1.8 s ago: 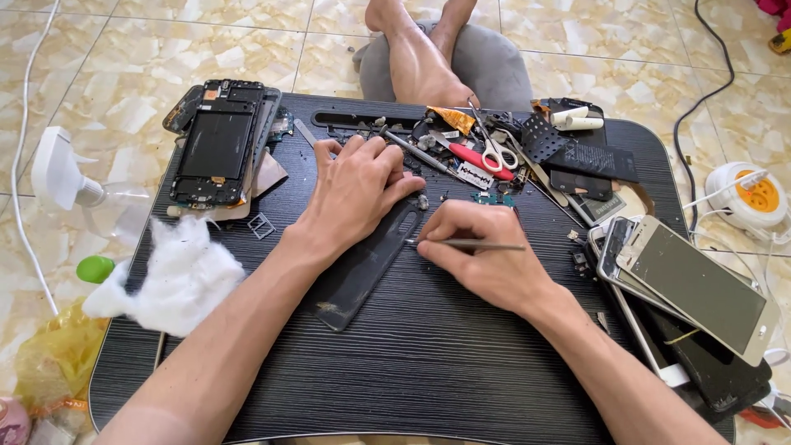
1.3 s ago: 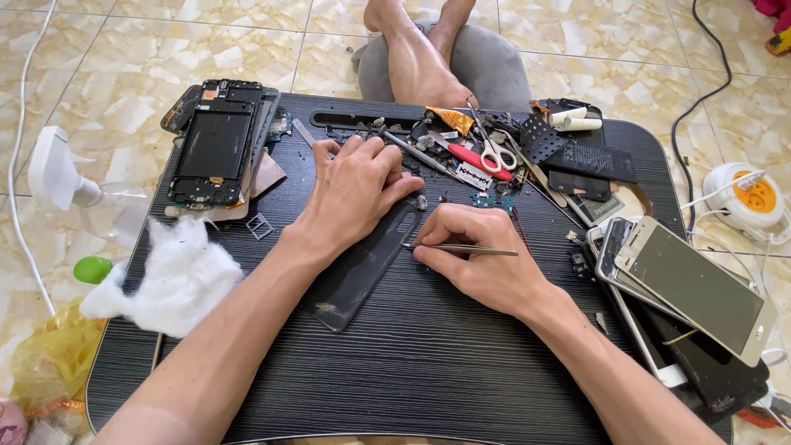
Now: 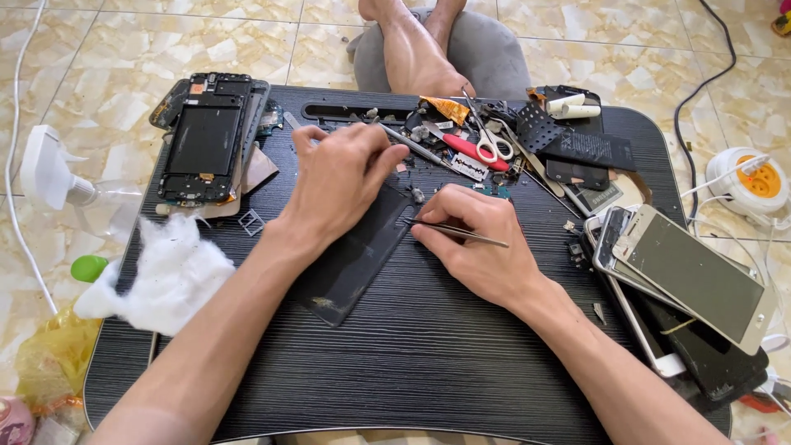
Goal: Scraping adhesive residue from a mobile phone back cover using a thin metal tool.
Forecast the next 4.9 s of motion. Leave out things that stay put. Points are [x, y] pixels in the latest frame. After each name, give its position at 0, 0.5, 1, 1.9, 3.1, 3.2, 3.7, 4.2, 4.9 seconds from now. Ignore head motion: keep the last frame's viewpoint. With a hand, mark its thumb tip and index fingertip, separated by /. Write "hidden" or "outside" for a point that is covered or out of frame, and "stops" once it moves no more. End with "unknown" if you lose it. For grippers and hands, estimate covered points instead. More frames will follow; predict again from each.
black phone back cover: [353, 252] [343, 233] [346, 215] [348, 214] [344, 214] stops
thin metal scraping tool: [456, 232] [463, 236] [481, 207] [479, 198] [468, 213] [467, 212] [468, 208] [470, 223] [469, 219]
left hand: [410, 148]/[388, 164] [389, 189]/[382, 180] [407, 166]/[386, 171] [417, 169]/[389, 175] [417, 181]/[386, 180] stops
right hand: [419, 225]/[428, 227] [424, 230]/[434, 229] [442, 205]/[447, 201] [438, 209]/[440, 205] [432, 209]/[435, 212] [429, 208]/[434, 211] [428, 208]/[439, 212] [428, 230]/[440, 232] [426, 224]/[442, 227]

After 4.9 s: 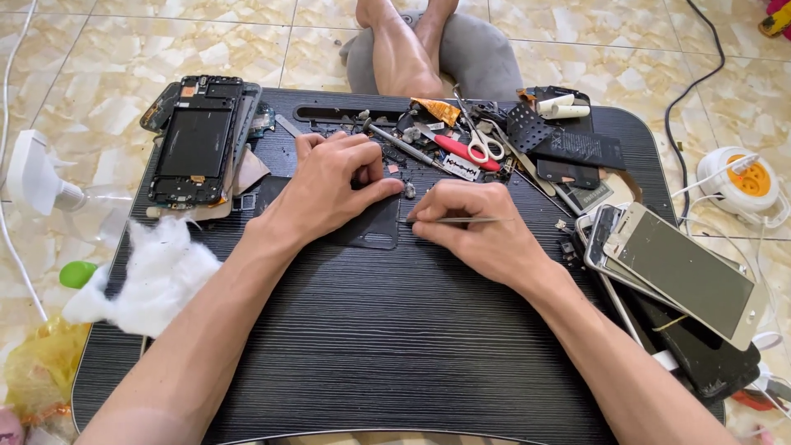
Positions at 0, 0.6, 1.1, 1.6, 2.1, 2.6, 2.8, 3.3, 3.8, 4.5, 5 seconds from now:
thin metal scraping tool: [456, 220] [450, 240] [459, 240] [458, 237] [459, 235] [459, 230] [457, 237] [456, 216] [455, 225] [453, 224] [455, 242]
right hand: [413, 226]/[428, 228] [410, 247]/[426, 251] [412, 248]/[431, 256] [410, 247]/[425, 251] [413, 244]/[426, 250] [412, 242]/[426, 244] [410, 247]/[423, 251] [412, 222]/[423, 222] [411, 236]/[422, 239] [409, 222]/[425, 230] [408, 240]/[423, 249]

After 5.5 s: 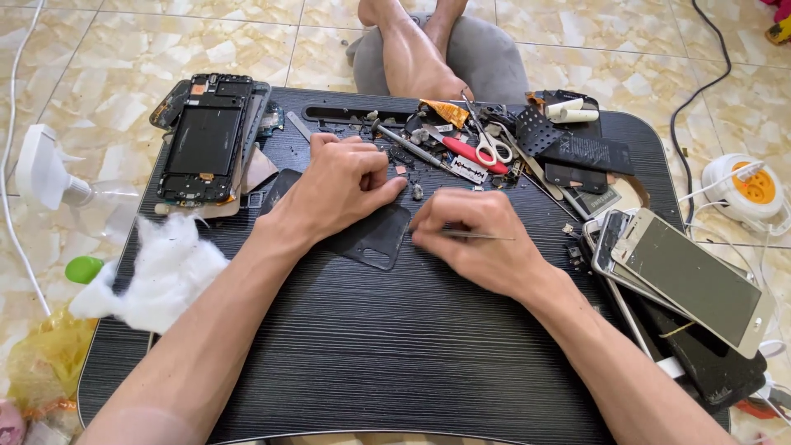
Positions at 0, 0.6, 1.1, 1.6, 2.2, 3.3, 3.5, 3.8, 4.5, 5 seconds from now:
thin metal scraping tool: [460, 235] [463, 219] [468, 222] [444, 225] stops
left hand: [402, 180]/[371, 193] [402, 178]/[371, 193] [403, 178]/[372, 192] [403, 176]/[370, 191] [396, 173]/[367, 190] [397, 173]/[370, 190] [397, 173]/[368, 190] [398, 171]/[369, 189] stops
right hand: [415, 231]/[434, 243] [418, 215]/[433, 223] [420, 228]/[436, 233] [409, 211]/[425, 225] [416, 211]/[431, 230] [410, 211]/[425, 227] [407, 210]/[424, 227] [414, 207]/[431, 225] stops

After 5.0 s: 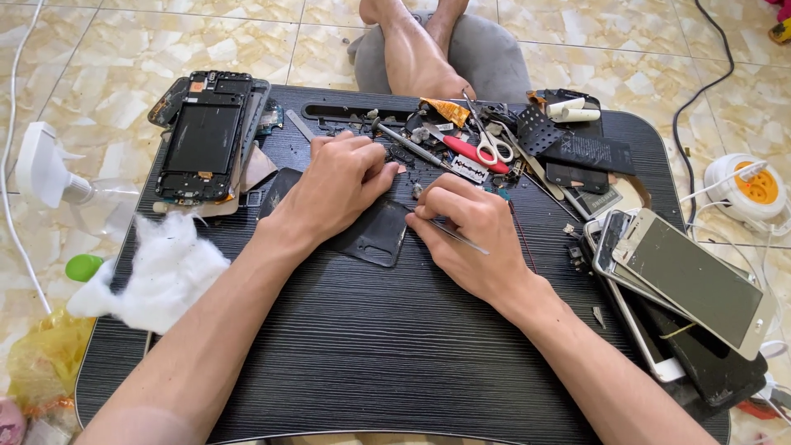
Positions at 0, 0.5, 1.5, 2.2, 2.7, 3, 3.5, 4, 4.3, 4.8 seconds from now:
thin metal scraping tool: [445, 230] [443, 224] [423, 219] [434, 220] [435, 220] [430, 217] [421, 218] [424, 214] stops
left hand: [397, 166]/[370, 182] [369, 141]/[351, 138] [371, 142]/[367, 128] stops
right hand: [414, 205]/[431, 226] [414, 201]/[429, 219] [399, 202]/[413, 217] [404, 202]/[417, 215] [406, 203]/[418, 216] [400, 201]/[413, 214] stops

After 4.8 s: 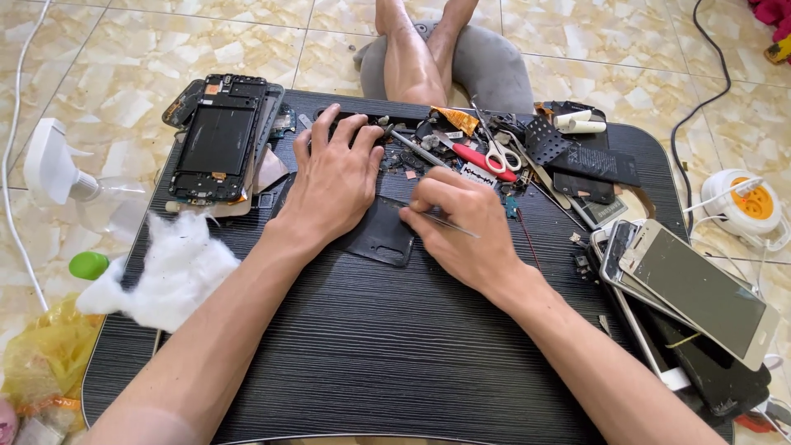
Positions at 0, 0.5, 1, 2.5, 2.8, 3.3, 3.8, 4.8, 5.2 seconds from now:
thin metal scraping tool: [436, 219] [450, 221] [426, 220] [421, 224] [420, 215] [422, 214] [456, 212] [448, 207] [446, 207]
right hand: [408, 206]/[422, 216] [418, 209]/[432, 222] [398, 206]/[411, 217] [388, 215]/[400, 226] [393, 204]/[405, 216] [395, 204]/[408, 215] [409, 220]/[409, 203] [416, 214]/[420, 213] [417, 211]/[420, 209]

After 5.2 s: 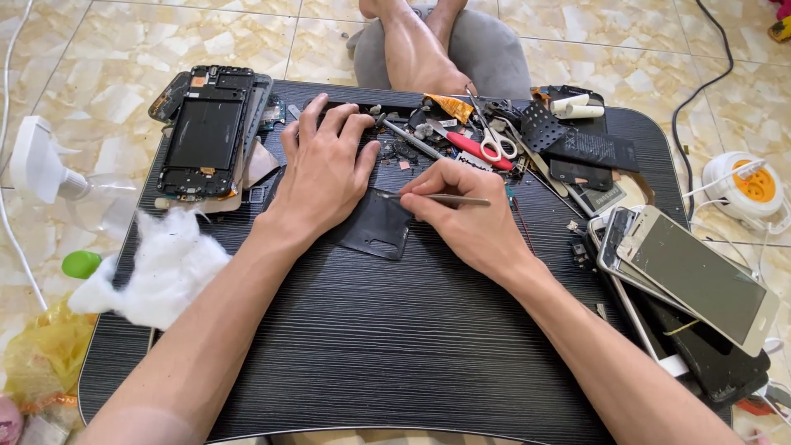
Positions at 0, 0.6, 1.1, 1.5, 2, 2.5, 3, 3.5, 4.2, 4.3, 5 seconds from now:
thin metal scraping tool: [439, 198] [440, 199] [441, 201] [437, 199] [433, 205] [442, 204] [431, 206] [442, 209] [441, 211] [441, 210] [448, 215]
right hand: [410, 203]/[413, 200] [410, 203]/[412, 203] [412, 206]/[417, 205] [410, 202]/[413, 203] [409, 204]/[411, 204] [414, 208]/[421, 208] [401, 204]/[412, 209] [410, 209]/[424, 218] stops

